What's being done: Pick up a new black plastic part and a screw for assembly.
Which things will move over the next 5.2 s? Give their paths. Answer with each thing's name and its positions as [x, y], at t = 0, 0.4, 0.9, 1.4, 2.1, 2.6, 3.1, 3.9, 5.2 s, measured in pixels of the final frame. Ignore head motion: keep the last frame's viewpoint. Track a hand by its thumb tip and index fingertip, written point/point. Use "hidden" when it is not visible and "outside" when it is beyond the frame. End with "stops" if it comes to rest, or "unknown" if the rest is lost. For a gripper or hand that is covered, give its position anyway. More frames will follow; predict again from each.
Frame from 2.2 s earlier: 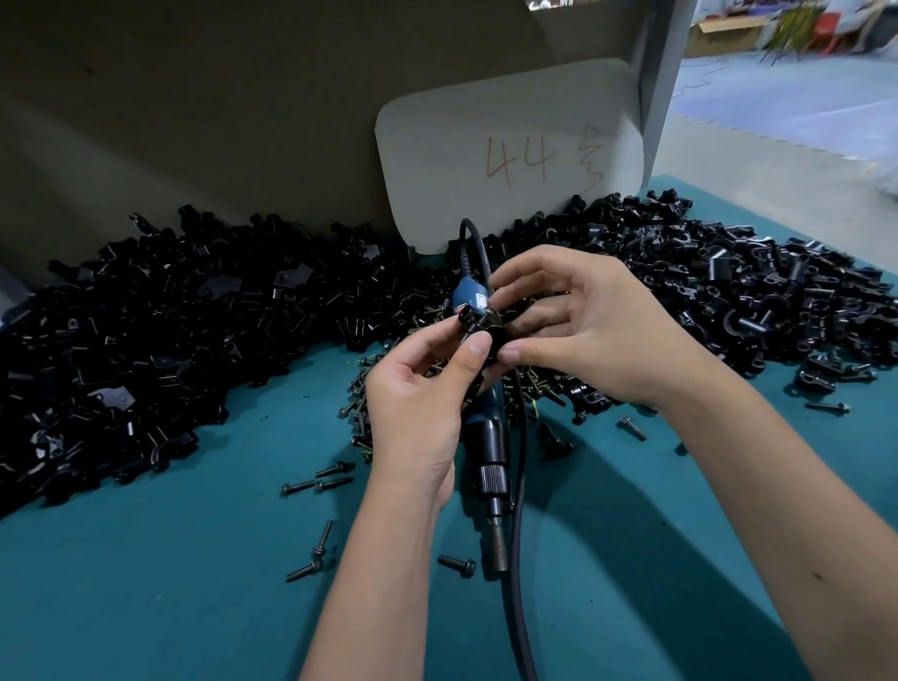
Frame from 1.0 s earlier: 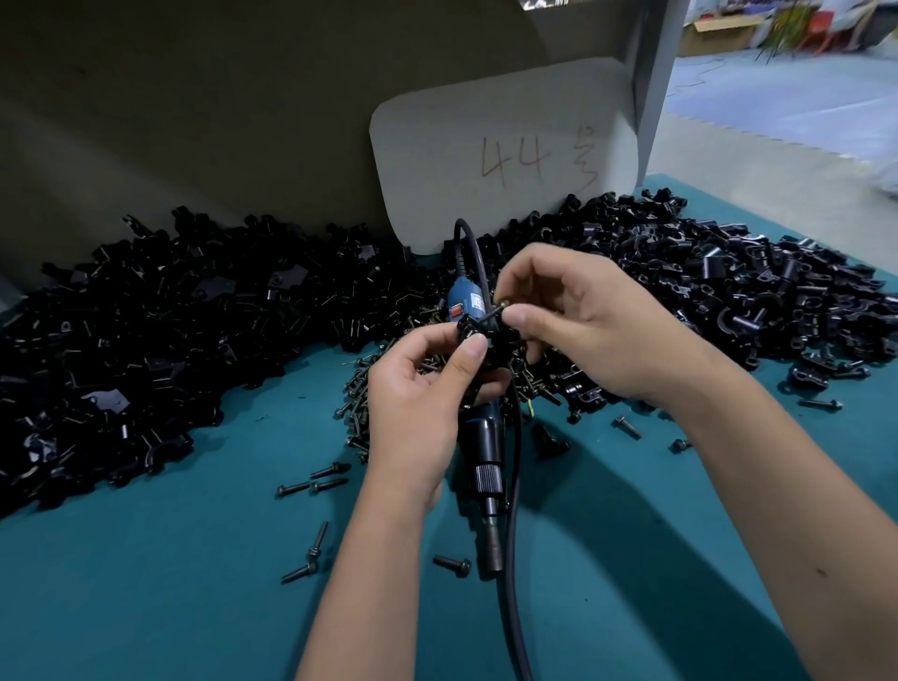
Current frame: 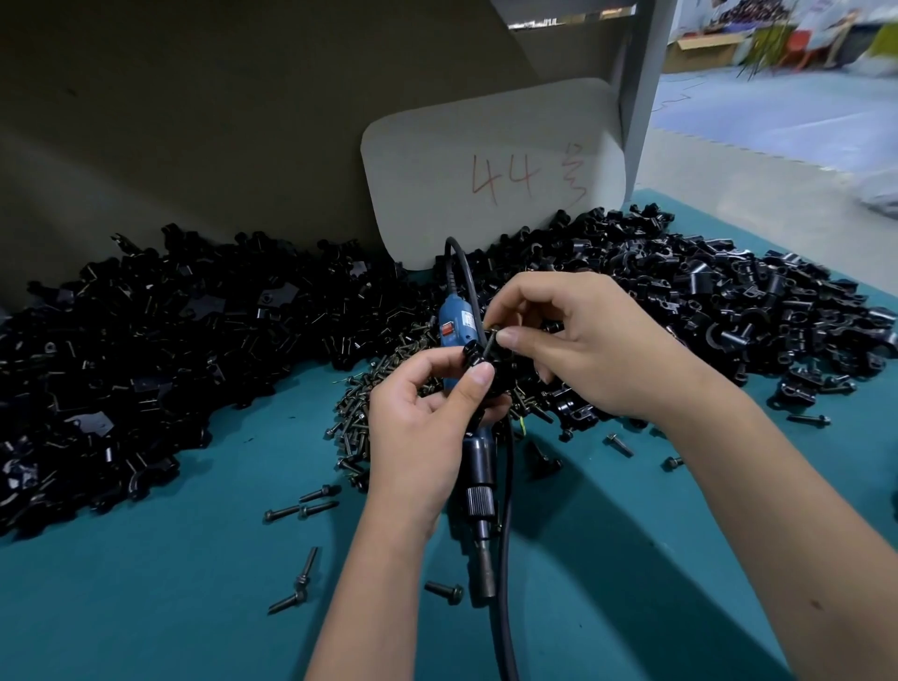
black plastic clamp part: [490, 368] [487, 370] [492, 368] [484, 364] [475, 364] [478, 368] [479, 369] [452, 354] [457, 371]
left hand: [483, 369]/[478, 357] [480, 368]/[481, 356] [491, 370]/[487, 354] [483, 367]/[479, 343] [478, 367]/[468, 340] [476, 364]/[476, 343] [483, 371]/[476, 344] [469, 360]/[451, 336] [484, 372]/[462, 341]
right hand: [505, 335]/[496, 335] [487, 339]/[502, 359] [475, 314]/[523, 362] [474, 327]/[508, 363] [475, 336]/[493, 355] [476, 342]/[491, 353] [475, 332]/[504, 368] [467, 327]/[492, 359] [467, 340]/[504, 379]

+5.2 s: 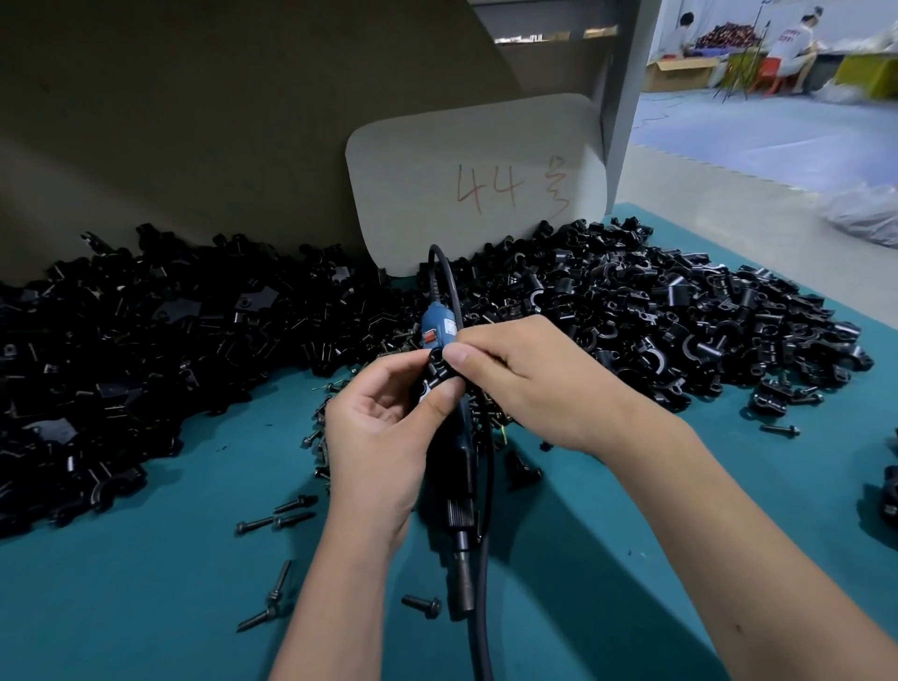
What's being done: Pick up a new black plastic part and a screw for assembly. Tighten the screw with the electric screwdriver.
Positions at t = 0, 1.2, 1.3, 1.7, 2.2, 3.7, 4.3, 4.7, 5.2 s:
black plastic clamp part: [438, 379] [442, 375] [436, 368] [414, 374] [425, 372] [421, 376] [404, 365] [382, 367] [373, 403]
blue electric screwdriver: [453, 444] [453, 444] [453, 444] [453, 444] [453, 444] [453, 444] [453, 444] [453, 444] [460, 427]
metal screw: hidden hidden hidden hidden [469, 313] [423, 340] [404, 335] [411, 346] hidden
left hand: [465, 380]/[443, 349] [465, 377]/[446, 347] [451, 373]/[435, 346] [441, 379]/[417, 358] [449, 382]/[427, 359] [439, 406]/[445, 350] [434, 373]/[419, 356] [411, 369]/[389, 352] [367, 370]/[377, 384]
right hand: [448, 348]/[485, 388] [441, 324]/[502, 377] [453, 308]/[514, 373] [515, 461]/[533, 434] [476, 305]/[483, 328] [426, 335]/[430, 343] [416, 325]/[417, 339] [428, 337]/[438, 360] [446, 388]/[468, 403]

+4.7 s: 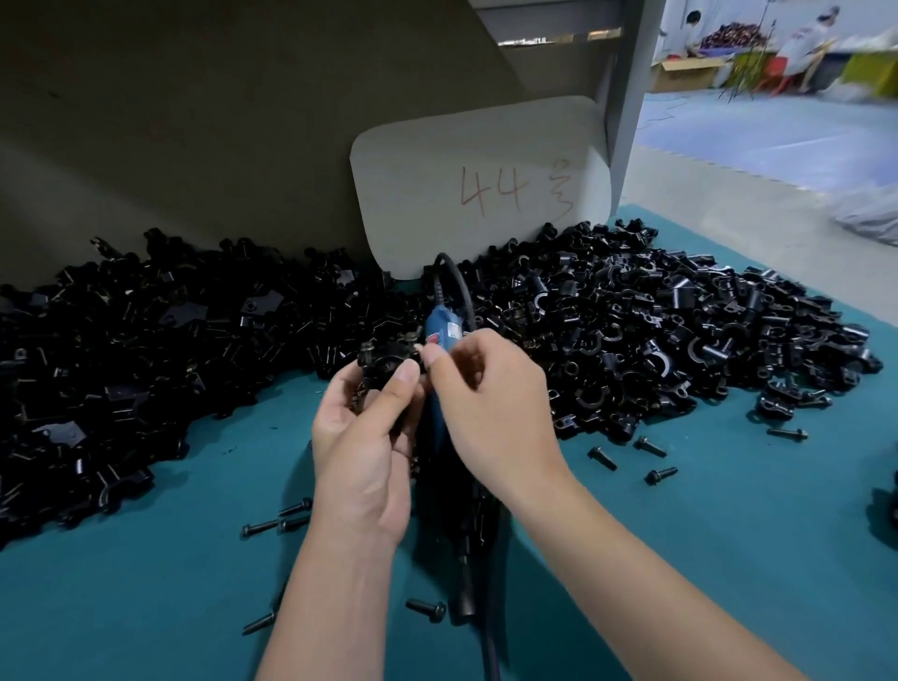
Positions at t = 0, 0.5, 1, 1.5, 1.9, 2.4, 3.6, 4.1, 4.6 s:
black plastic clamp part: [386, 371] [377, 406] [410, 419] [447, 426] [450, 430] stops
blue electric screwdriver: [449, 447] [463, 432] [645, 302] [665, 295] [653, 291] [642, 288] [640, 286] [629, 286] [631, 290]
left hand: [415, 373]/[393, 355] [371, 374]/[381, 388] [419, 396]/[410, 417] [459, 411]/[438, 437] [465, 421]/[445, 443] [466, 426]/[452, 451] [469, 426]/[465, 442] [468, 423]/[459, 439] [469, 423]/[470, 436]
right hand: [432, 341]/[442, 364] [450, 391]/[472, 407] [617, 220]/[627, 251] [636, 212]/[642, 249] [612, 233]/[637, 254] [601, 239]/[621, 261] [594, 244]/[612, 267] [588, 243]/[605, 270] [587, 246]/[603, 271]

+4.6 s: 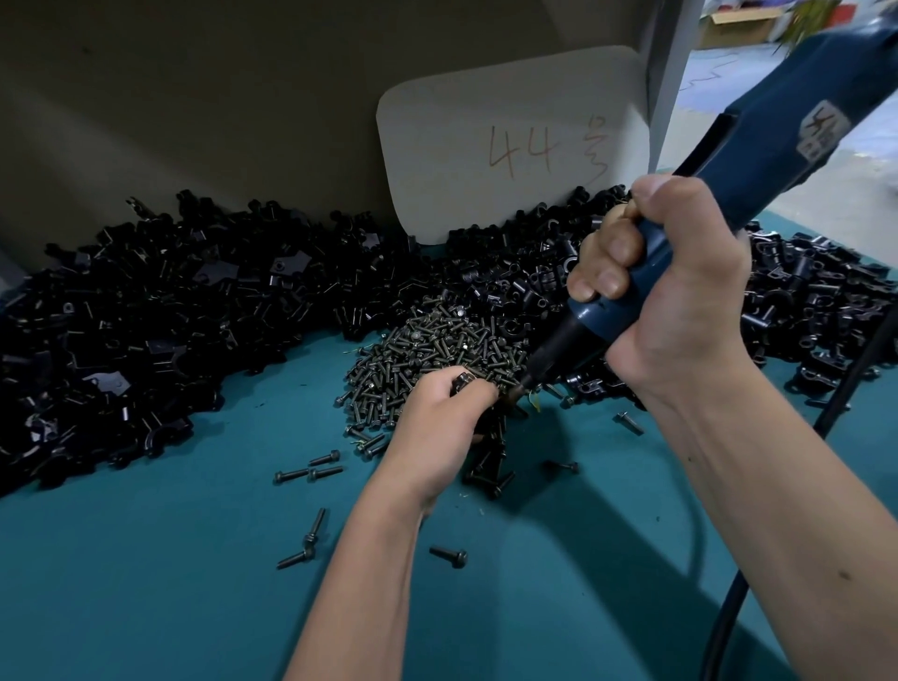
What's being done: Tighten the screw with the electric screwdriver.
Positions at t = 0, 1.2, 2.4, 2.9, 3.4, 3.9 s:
black plastic clamp part: [474, 395] [473, 394] [436, 379] [454, 376] [469, 384] [476, 387]
blue electric screwdriver: [681, 225] [677, 227] [721, 239] [713, 248] [705, 256] [696, 258]
left hand: [494, 382]/[495, 395] [492, 388]/[480, 380] [436, 340]/[435, 377] [479, 358]/[450, 392] [496, 386]/[465, 408] [502, 393]/[478, 412]
right hand: [627, 194]/[643, 221] [625, 199]/[641, 227] [774, 117]/[712, 174] unknown

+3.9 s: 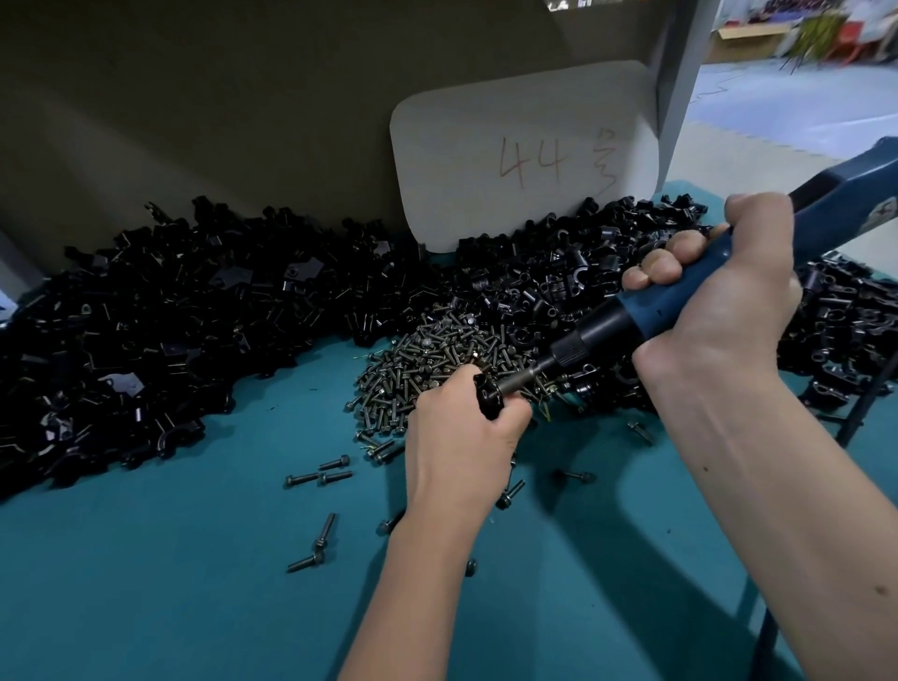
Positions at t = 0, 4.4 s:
blue electric screwdriver: [709, 271] [681, 289]
right hand: [707, 209]/[721, 246] [689, 200]/[684, 232]

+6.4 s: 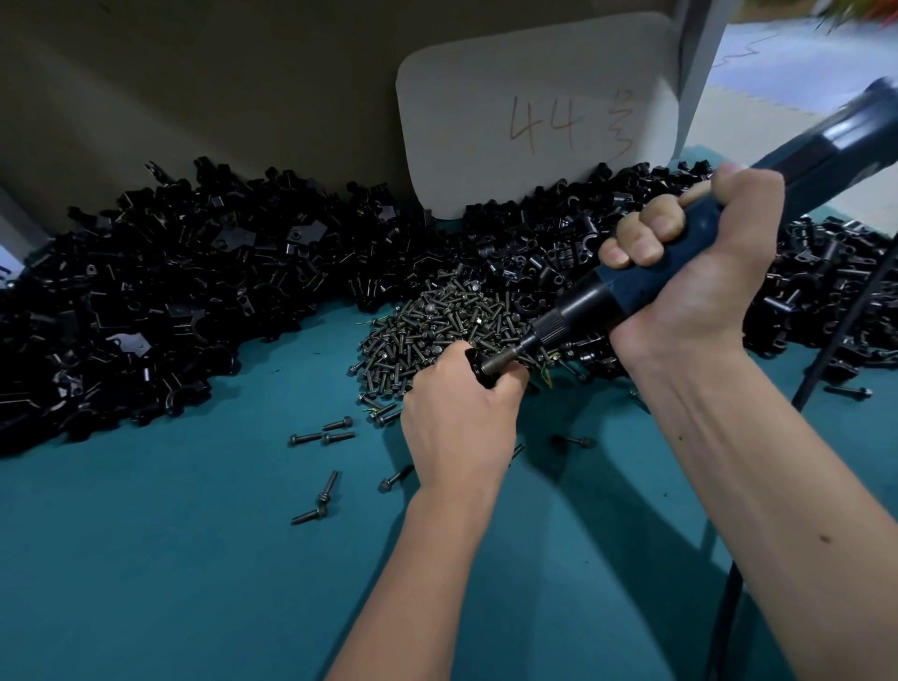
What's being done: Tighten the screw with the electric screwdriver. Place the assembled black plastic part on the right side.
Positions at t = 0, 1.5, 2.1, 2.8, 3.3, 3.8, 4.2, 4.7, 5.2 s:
black plastic clamp part: [481, 366] [491, 367] [502, 363] [495, 363] [506, 362] [375, 343] [401, 333] [748, 328] [887, 384]
blue electric screwdriver: [688, 241] [688, 269] [703, 274] [696, 264] [682, 265] [668, 266] [502, 345] [492, 369] [492, 369]
left hand: [505, 366]/[483, 393] [514, 358]/[479, 383] [535, 360]/[495, 359] [517, 362]/[486, 363] [552, 356]/[508, 379] [352, 301]/[378, 342] [361, 291]/[392, 329] [780, 332]/[779, 320] [869, 408]/outside
right hand: [701, 177]/[695, 211] [730, 176]/[697, 234] [717, 207]/[716, 241] [696, 200]/[702, 234] unknown

